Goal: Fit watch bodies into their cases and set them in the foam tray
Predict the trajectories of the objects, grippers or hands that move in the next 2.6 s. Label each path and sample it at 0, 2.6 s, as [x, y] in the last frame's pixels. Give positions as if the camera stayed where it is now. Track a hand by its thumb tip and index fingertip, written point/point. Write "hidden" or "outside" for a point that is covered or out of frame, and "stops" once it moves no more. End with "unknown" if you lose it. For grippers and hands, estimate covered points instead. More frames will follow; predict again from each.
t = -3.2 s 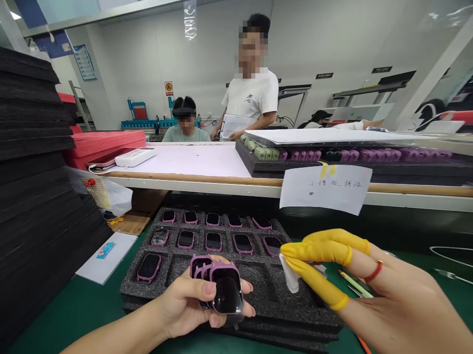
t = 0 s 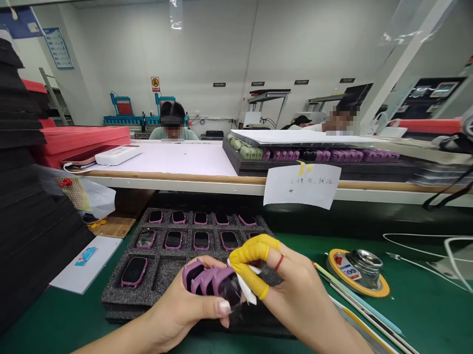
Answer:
bunch of purple smartwatch cases: [213, 282] [203, 281]
small white wiping cloth: [245, 288] [220, 282]
left hand: [235, 306]/[225, 274] [203, 262]/[216, 263]
right hand: [237, 264]/[234, 273] [239, 312]/[215, 296]

